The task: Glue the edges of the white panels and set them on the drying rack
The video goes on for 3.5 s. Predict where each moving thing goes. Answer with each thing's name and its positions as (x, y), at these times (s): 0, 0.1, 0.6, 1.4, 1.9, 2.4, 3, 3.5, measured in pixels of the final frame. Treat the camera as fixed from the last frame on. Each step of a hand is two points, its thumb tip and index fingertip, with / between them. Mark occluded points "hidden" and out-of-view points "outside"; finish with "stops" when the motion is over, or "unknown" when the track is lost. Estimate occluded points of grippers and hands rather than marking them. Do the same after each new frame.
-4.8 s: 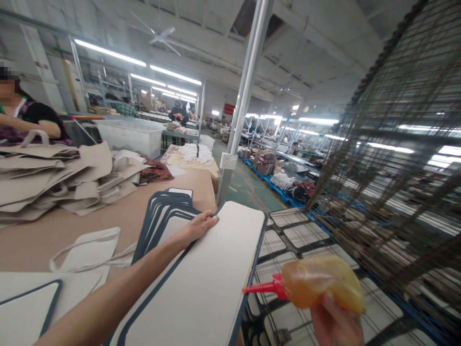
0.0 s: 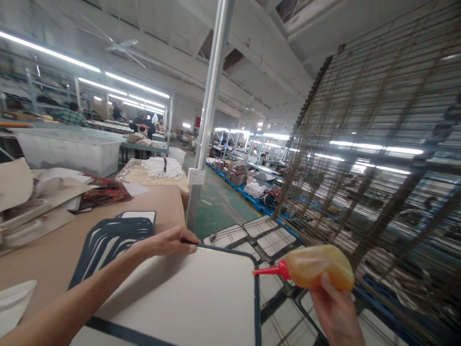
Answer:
glue bottle with red nozzle: (316, 268) (318, 272) (322, 293) (324, 307) (313, 302) (304, 298) (290, 288) (278, 294)
white panel with dark border: (184, 296) (181, 300) (176, 302) (167, 290) (172, 301) (174, 306) stops
left hand: (198, 249)/(192, 260) (198, 250)/(190, 262) (195, 249)/(192, 261) (185, 249)/(180, 259) (184, 255)/(182, 264) (186, 262)/(178, 269) (184, 261)/(182, 265) (185, 260)/(184, 263)
right hand: (322, 267)/(325, 257) (323, 271)/(324, 259) (327, 295)/(322, 266) (325, 311)/(329, 291) unknown

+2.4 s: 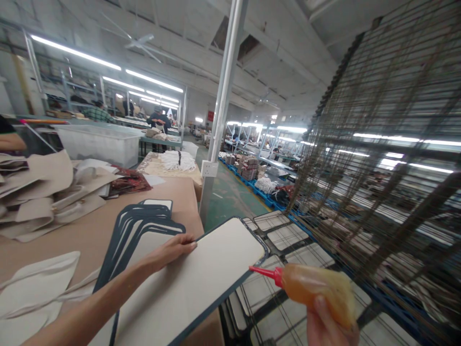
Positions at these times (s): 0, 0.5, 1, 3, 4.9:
glue bottle with red nozzle: (315, 290) (301, 278) (289, 283) hidden (268, 274)
white panel with dark border: (191, 283) (190, 285) (191, 284) (202, 265) (205, 275)
left hand: (201, 246)/(194, 252) (199, 245)/(197, 249) (200, 244)/(199, 247) (200, 227)/(196, 229) (198, 257)/(207, 245)
right hand: (311, 295)/(323, 288) (304, 276)/(311, 271) (292, 281)/(300, 277) unknown

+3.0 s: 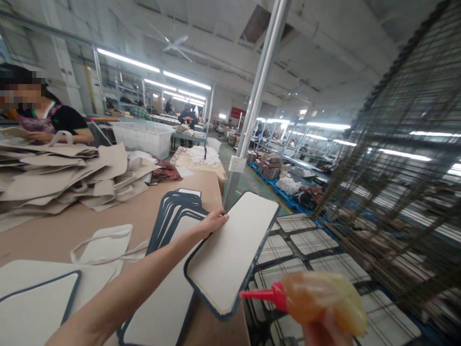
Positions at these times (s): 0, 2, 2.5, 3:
glue bottle with red nozzle: hidden (299, 272) (278, 272) (288, 281)
white panel with dark border: (233, 252) (236, 261) (236, 259) (233, 255)
left hand: (232, 218)/(227, 219) (230, 244)/(238, 235) (230, 243)/(238, 234) (228, 236)/(235, 226)

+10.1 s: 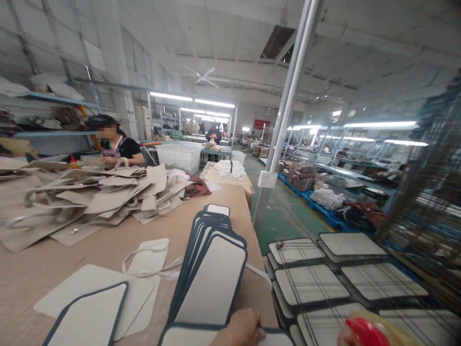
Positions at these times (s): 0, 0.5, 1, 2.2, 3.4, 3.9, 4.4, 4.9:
white panel with dark border: (216, 337) (252, 303) (262, 331) outside outside (232, 330) (232, 314) (252, 329)
left hand: (255, 334)/(257, 329) (237, 283)/(239, 277) (284, 292)/(278, 302) outside (301, 311)/(282, 313) (292, 295)/(276, 301) (284, 278)/(271, 285) (284, 268)/(275, 274)

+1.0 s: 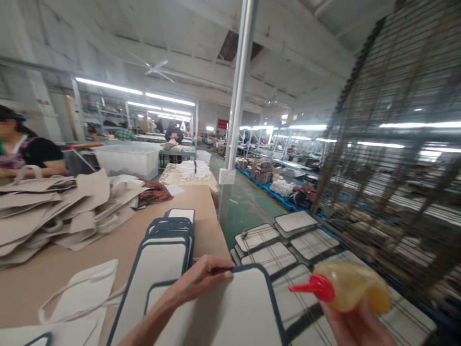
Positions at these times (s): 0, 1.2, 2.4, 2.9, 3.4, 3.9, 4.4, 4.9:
glue bottle with red nozzle: hidden (393, 330) (376, 331) (373, 343) outside outside (376, 331) (377, 335)
white panel with dark border: (216, 315) outside (190, 339) (183, 327) (185, 312) (208, 317) (220, 322) (235, 332)
left hand: (235, 274)/(232, 284) outside (244, 284)/(233, 292) (239, 273)/(228, 284) (235, 261)/(226, 271) (236, 253)/(232, 260) (243, 257)/(235, 262) (247, 260)/(240, 263)

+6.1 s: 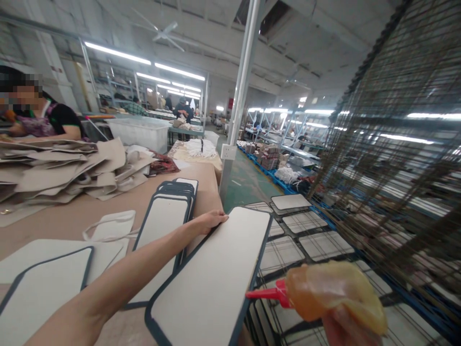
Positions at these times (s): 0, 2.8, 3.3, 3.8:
glue bottle with red nozzle: (331, 294) hidden hidden (352, 292)
white panel with dark border: (215, 281) (252, 235) (235, 233) (215, 232)
left hand: (232, 219)/(227, 221) (221, 223)/(226, 221) (242, 218)/(247, 199) (229, 217)/(242, 209)

